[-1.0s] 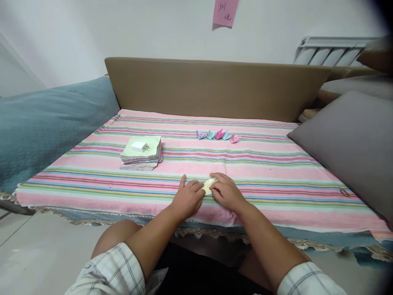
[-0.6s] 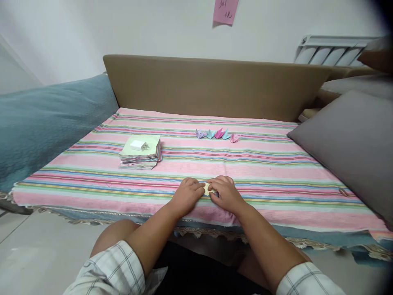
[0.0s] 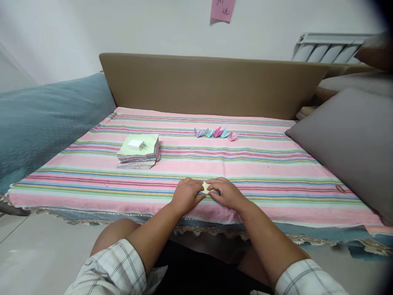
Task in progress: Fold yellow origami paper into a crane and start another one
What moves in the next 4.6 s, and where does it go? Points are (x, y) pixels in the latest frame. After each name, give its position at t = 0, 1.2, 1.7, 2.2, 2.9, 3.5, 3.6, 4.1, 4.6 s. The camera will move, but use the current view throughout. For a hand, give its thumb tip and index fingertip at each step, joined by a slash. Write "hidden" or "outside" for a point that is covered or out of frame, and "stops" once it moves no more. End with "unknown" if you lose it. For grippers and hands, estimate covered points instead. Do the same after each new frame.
left hand: (205, 196)/(204, 191) (204, 187)/(200, 192) (203, 188)/(200, 191) (204, 188)/(207, 181) (204, 188)/(207, 185) (202, 189)/(206, 185) (200, 189)/(207, 184) (196, 188)/(207, 184) (201, 193)/(208, 191)

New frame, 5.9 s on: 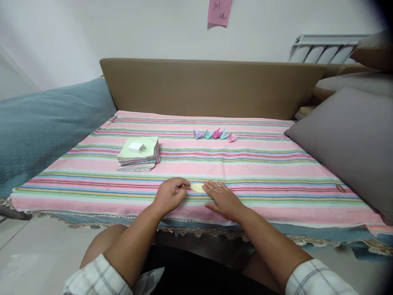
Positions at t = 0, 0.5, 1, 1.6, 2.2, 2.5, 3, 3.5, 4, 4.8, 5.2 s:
right hand: (206, 205)/(201, 187) (205, 205)/(202, 187) (205, 205)/(201, 187) (207, 208)/(206, 186) (200, 213)/(199, 187) (211, 204)/(213, 185) (207, 190)/(201, 187) (207, 189)/(204, 192) (208, 190)/(205, 191) (208, 190)/(205, 185) (207, 190)/(206, 190)

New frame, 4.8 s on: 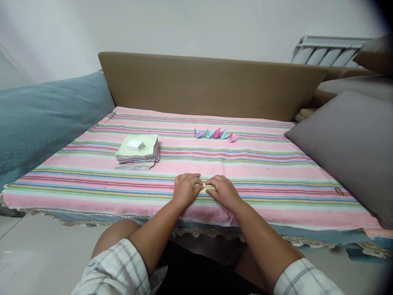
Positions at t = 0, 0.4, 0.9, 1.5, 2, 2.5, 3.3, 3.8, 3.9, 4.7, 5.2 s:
left hand: (203, 187)/(203, 186) (203, 190)/(203, 189) (200, 193)/(203, 191) (203, 191)/(203, 192) (202, 187)/(201, 191) (186, 178)/(190, 167) (206, 184)/(204, 182) (207, 184)/(204, 183) (206, 184)/(204, 183) (206, 183)/(204, 185) (206, 183)/(201, 180)
right hand: (207, 190)/(205, 185) (207, 190)/(206, 190) (207, 192)/(205, 192) (208, 191)/(205, 191) (207, 190)/(205, 188) (205, 188)/(205, 189) (207, 180)/(205, 181) stops

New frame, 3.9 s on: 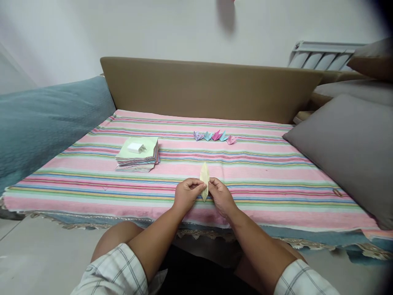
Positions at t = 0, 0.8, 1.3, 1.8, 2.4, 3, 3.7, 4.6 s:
yellow origami paper: (204, 181) (205, 182) (205, 182) (204, 185) (203, 188) (205, 193) stops
left hand: (206, 186)/(203, 185) (205, 185)/(204, 187) (205, 185)/(200, 182) (206, 184)/(202, 179) (207, 186)/(203, 188) (209, 193)/(205, 196) stops
right hand: (207, 183)/(205, 182) (206, 183)/(205, 183) (206, 184)/(205, 183) (206, 185)/(207, 187) (206, 185)/(208, 188) (208, 183)/(209, 189) (208, 182)/(205, 186) (205, 185)/(205, 190)

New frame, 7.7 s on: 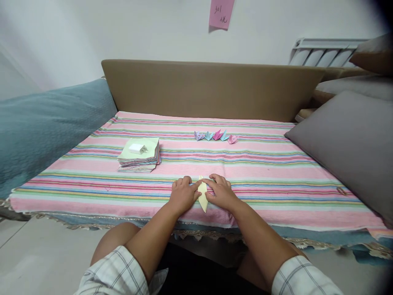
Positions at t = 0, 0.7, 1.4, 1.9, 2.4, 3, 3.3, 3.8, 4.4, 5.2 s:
left hand: (199, 193)/(201, 181) (200, 194)/(200, 185) (198, 200)/(202, 190) (200, 196)/(201, 189) (201, 197)/(201, 193) (201, 194)/(198, 194) (200, 191)/(197, 192) (200, 189)/(196, 192) (199, 189)/(197, 192) (198, 190)/(196, 187)
right hand: (208, 193)/(202, 180) (207, 193)/(203, 182) (208, 193)/(203, 190) (209, 195)/(203, 190) (210, 198)/(204, 192) (207, 193)/(206, 194) (206, 192)/(206, 192) stops

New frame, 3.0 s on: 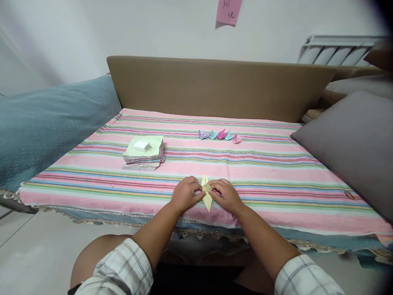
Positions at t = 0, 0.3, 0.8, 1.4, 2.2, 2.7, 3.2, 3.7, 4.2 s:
left hand: (204, 193)/(202, 192) (203, 190)/(201, 191) (203, 188)/(200, 191) (202, 188)/(200, 191) (201, 189)/(199, 185) (202, 189)/(202, 186) (202, 189)/(206, 181) stops
right hand: (210, 192)/(210, 192) (210, 191)/(210, 191) (210, 187)/(210, 191) (210, 187)/(209, 189) (209, 187)/(212, 190) (211, 186)/(210, 188) (209, 187)/(212, 191) (209, 187)/(210, 186) (211, 188)/(207, 185)

